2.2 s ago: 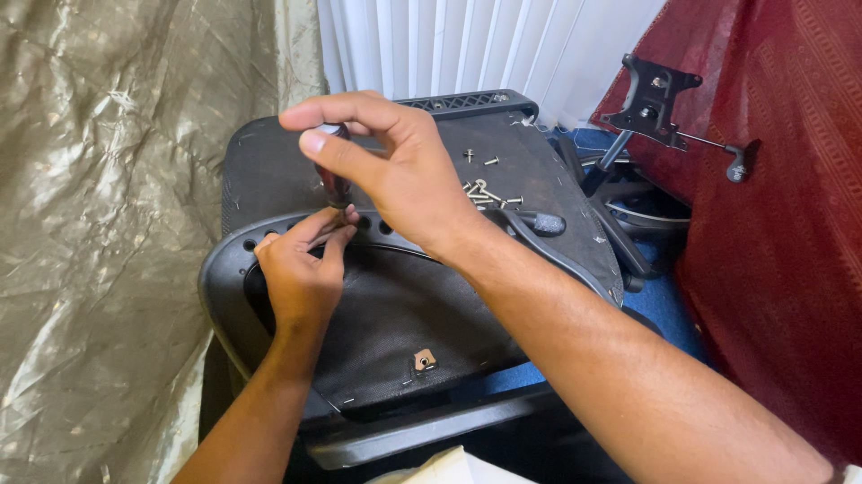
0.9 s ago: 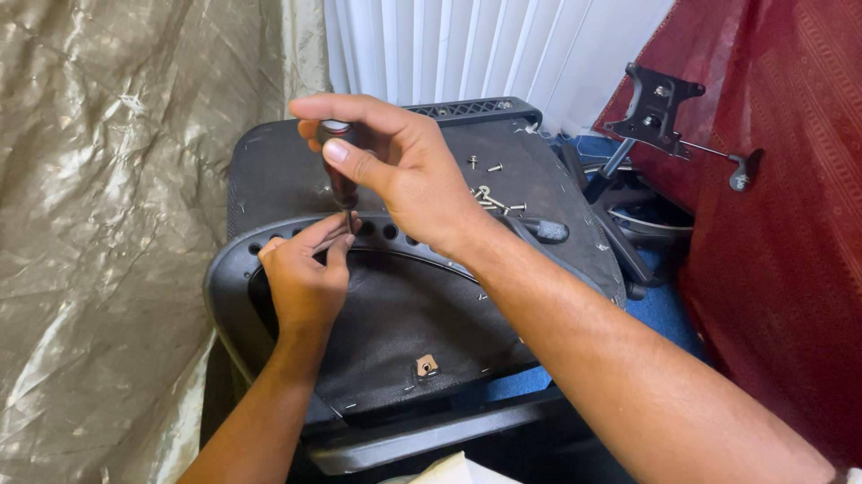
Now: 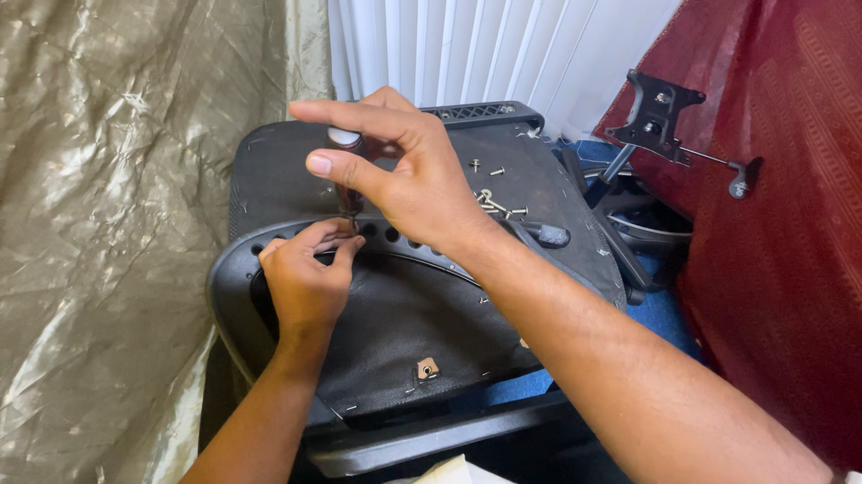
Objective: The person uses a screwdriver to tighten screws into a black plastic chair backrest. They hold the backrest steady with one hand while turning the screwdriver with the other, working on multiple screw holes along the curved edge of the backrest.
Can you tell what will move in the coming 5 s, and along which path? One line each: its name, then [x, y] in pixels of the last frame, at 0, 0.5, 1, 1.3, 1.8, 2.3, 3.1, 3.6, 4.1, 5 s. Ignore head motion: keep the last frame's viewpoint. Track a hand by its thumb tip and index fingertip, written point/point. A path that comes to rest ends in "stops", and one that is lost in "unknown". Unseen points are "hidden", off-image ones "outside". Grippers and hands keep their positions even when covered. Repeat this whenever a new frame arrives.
left hand: [360, 239]/[351, 232] [353, 236]/[352, 214] [352, 231]/[350, 219] [354, 231]/[347, 222] [338, 243]/[350, 214] [347, 249]/[362, 237] [352, 253]/[365, 237] [343, 239]/[358, 233] [349, 237]/[353, 229] [345, 234]/[353, 222]
right hand: [319, 170]/[305, 114] [358, 136]/[323, 123] [330, 144]/[315, 112] [321, 144]/[317, 98] [346, 132]/[321, 116] [359, 111]/[323, 103] [323, 147]/[304, 108] [332, 140]/[302, 109] [321, 153]/[309, 105] [322, 169]/[304, 100]

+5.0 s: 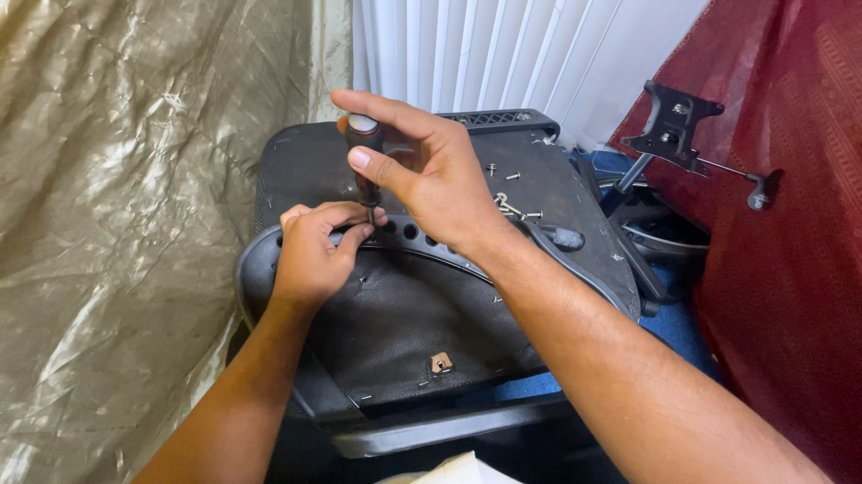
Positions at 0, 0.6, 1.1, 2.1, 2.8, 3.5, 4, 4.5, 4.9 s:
right hand: [353, 161]/[339, 95] [351, 154]/[343, 88] [363, 141]/[339, 86] [381, 122]/[349, 104] [356, 142]/[334, 108] [355, 141]/[343, 106] [342, 157]/[342, 108] [370, 127]/[340, 99] [359, 135]/[339, 96]

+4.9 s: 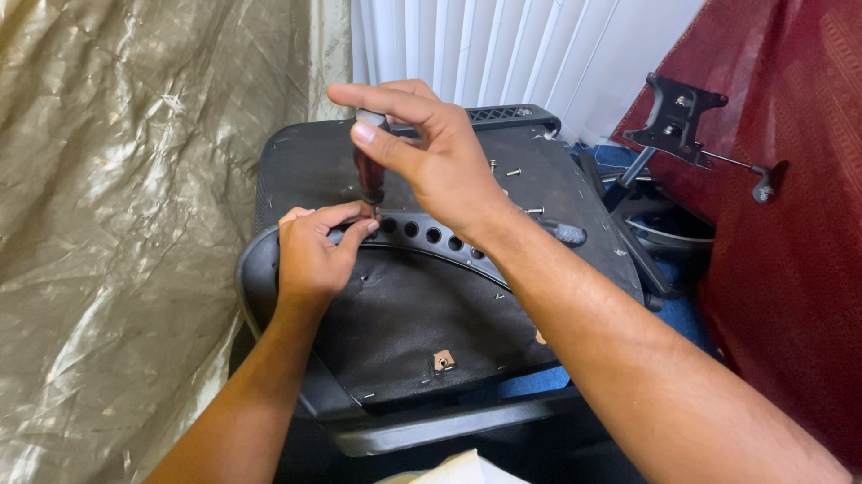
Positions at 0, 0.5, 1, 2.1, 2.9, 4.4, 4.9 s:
right hand: [357, 133]/[337, 94] [350, 145]/[338, 104] [374, 111]/[337, 94] [349, 165]/[325, 107] [341, 142]/[330, 115] [341, 143]/[331, 100] [351, 142]/[326, 117]

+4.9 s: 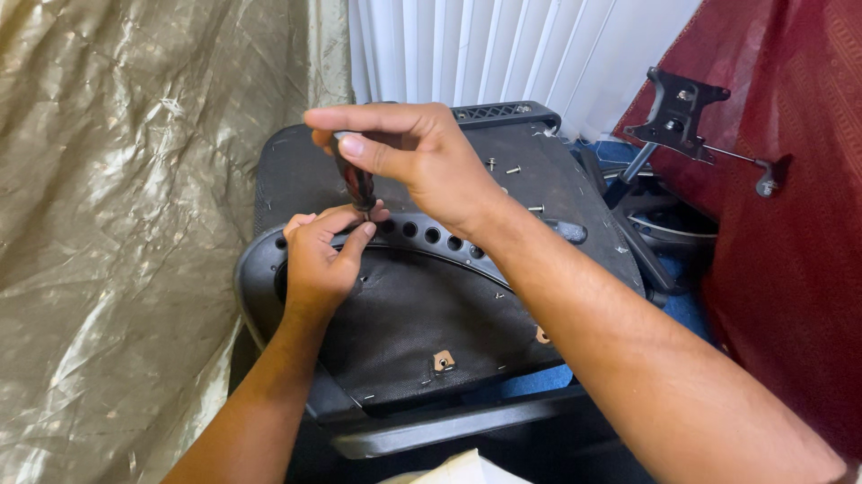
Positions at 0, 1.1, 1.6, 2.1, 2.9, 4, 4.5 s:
red and black screwdriver: [357, 177] [358, 177] [366, 164] [370, 171] [368, 164] [367, 183] [366, 181]
right hand: [344, 147]/[318, 122] [328, 151]/[319, 117] [365, 131]/[341, 93] [350, 151]/[347, 105] [368, 134]/[349, 99] [337, 171]/[321, 133] [357, 160]/[329, 128]

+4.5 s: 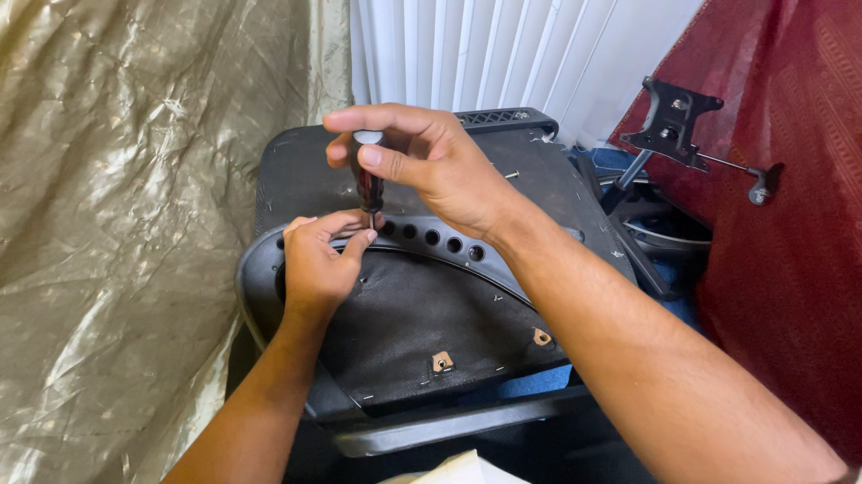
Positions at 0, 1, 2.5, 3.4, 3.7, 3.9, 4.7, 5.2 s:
right hand: [362, 159]/[335, 127] [340, 155]/[332, 110] [356, 142]/[329, 110] [338, 151]/[336, 104] [335, 148]/[329, 105] [350, 148]/[328, 108] [342, 154]/[330, 119] [358, 135]/[331, 111]

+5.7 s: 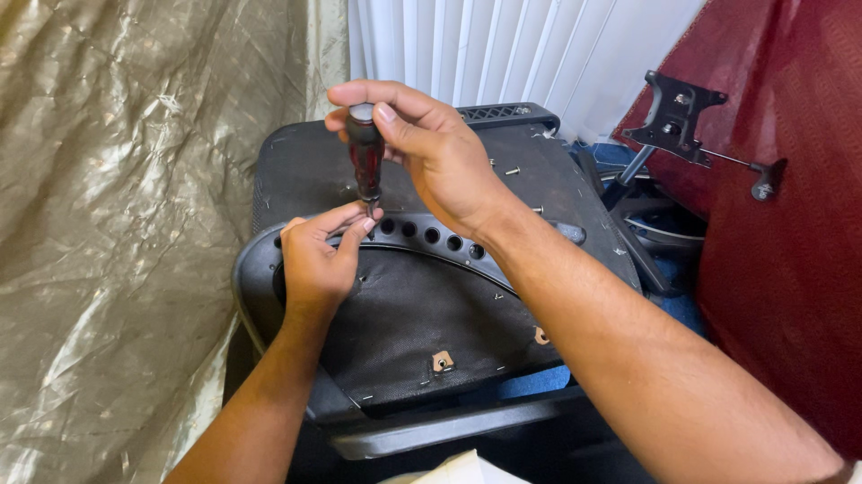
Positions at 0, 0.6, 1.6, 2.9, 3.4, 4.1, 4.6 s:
right hand: [377, 108]/[338, 95] [350, 138]/[345, 108] [370, 110]/[344, 87] [362, 108]/[334, 89] [367, 107]/[335, 91] [340, 137]/[336, 92] [374, 105]/[337, 90]

